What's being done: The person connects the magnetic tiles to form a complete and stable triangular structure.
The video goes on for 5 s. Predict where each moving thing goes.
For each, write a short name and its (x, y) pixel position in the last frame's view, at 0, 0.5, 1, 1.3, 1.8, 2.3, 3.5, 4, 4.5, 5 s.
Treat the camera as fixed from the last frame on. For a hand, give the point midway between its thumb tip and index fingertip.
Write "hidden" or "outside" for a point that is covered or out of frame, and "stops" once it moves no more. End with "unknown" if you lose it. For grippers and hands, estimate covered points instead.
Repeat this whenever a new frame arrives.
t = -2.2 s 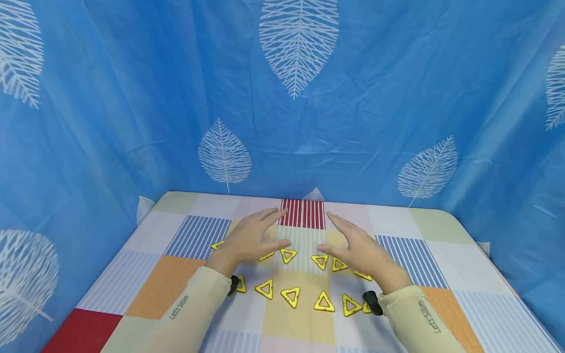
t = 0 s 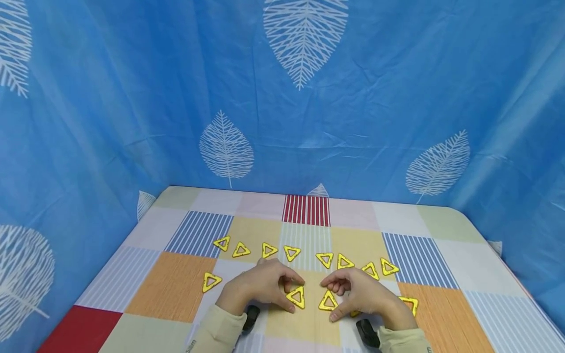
yellow triangular magnetic tile: (297, 297) (302, 301) (305, 297) stops
yellow triangular magnetic tile: (328, 302) (328, 302) (328, 302) (328, 301) (327, 298) (326, 290) (318, 292) stops
right hand: (326, 303) (332, 305) (331, 306) (331, 304) (330, 298) (331, 291) (319, 292) (317, 296) stops

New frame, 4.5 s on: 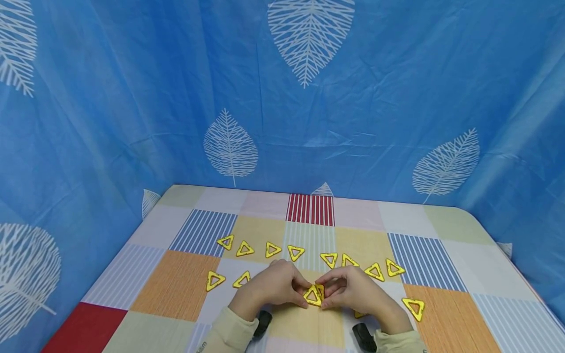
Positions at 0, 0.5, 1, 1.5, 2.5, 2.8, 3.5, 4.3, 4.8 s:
yellow triangular magnetic tile: hidden hidden (274, 287) (273, 288) (273, 287) (273, 287) (283, 278) (291, 283) (304, 288)
left hand: (314, 299) (311, 298) (279, 275) (273, 289) (274, 291) (274, 289) (286, 280) (296, 285) (307, 289)

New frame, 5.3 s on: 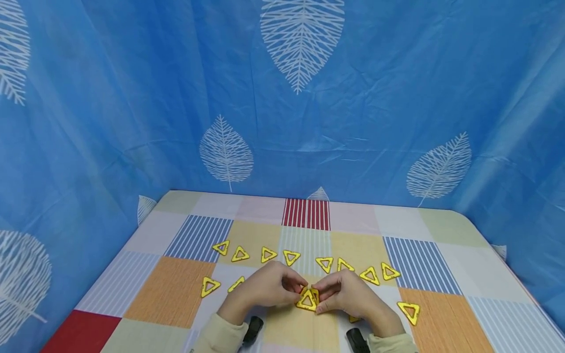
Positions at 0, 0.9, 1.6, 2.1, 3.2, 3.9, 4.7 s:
yellow triangular magnetic tile: (315, 295) (310, 294) (311, 293) (310, 293) (298, 294) stops
yellow triangular magnetic tile: (344, 266) (344, 266) (344, 266) (344, 266) (344, 266) (342, 268) (332, 275)
right hand: (315, 302) (309, 299) (311, 300) (317, 297) (348, 269) (347, 272) (336, 276)

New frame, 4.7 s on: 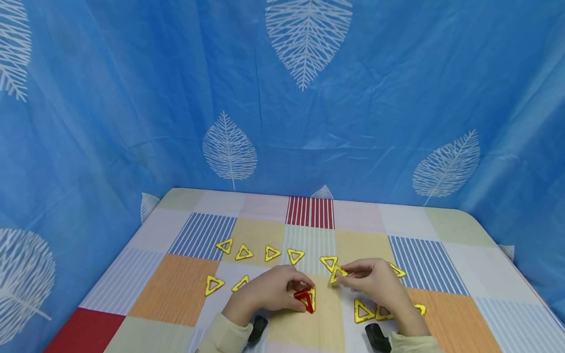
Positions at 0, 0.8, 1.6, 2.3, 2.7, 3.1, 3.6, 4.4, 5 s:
yellow triangular magnetic tile: (310, 298) (310, 297) (308, 298) (309, 295) (311, 289) (314, 280) stops
yellow triangular magnetic tile: (303, 293) (304, 292) (304, 291) (304, 289) (307, 283) (310, 274) stops
yellow triangular magnetic tile: (305, 301) (306, 300) (306, 299) (306, 295) (309, 289) (311, 279) stops
yellow triangular magnetic tile: (337, 276) (321, 295) (316, 295) (316, 292) (318, 285) (321, 277) stops
yellow triangular magnetic tile: (241, 283) (241, 283) (241, 283) (241, 283) (241, 283) (242, 284) (244, 286) (255, 285) (295, 309)
left hand: (314, 301) (314, 300) (313, 301) (306, 300) (305, 296) (293, 284) (252, 287) (259, 290) (298, 312)
right hand: (341, 276) (324, 298) (315, 298) (311, 298) (312, 290) (316, 279) (317, 280) unknown

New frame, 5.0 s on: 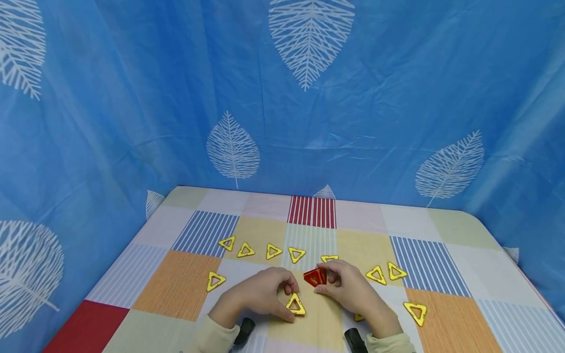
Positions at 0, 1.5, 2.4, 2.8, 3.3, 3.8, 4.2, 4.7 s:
yellow triangular magnetic tile: (295, 306) (305, 319) (306, 319) (305, 319) (305, 319) (305, 320) (305, 319) (305, 313)
yellow triangular magnetic tile: (330, 259) (330, 259) (330, 259) (330, 261) (331, 262) (334, 266) (338, 272) (329, 300)
left hand: (298, 309) (306, 320) (306, 319) (305, 319) (305, 320) (305, 320) (305, 320) (306, 314)
right hand: (317, 278) (321, 276) (337, 260) (337, 262) (337, 263) (337, 265) (341, 271) (334, 298)

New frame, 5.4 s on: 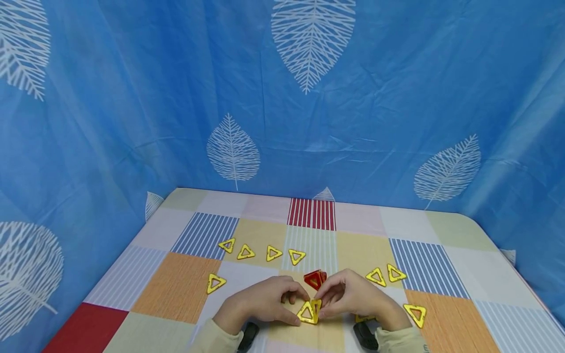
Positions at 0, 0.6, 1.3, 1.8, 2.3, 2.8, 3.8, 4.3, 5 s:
yellow triangular magnetic tile: (215, 282) (215, 282) (215, 282) (215, 283) (215, 283) (216, 282) (230, 278) (259, 290) (298, 301)
left hand: (308, 315) (305, 314) (303, 315) (275, 297) (220, 276) (217, 279) (232, 273) (264, 288) (303, 302)

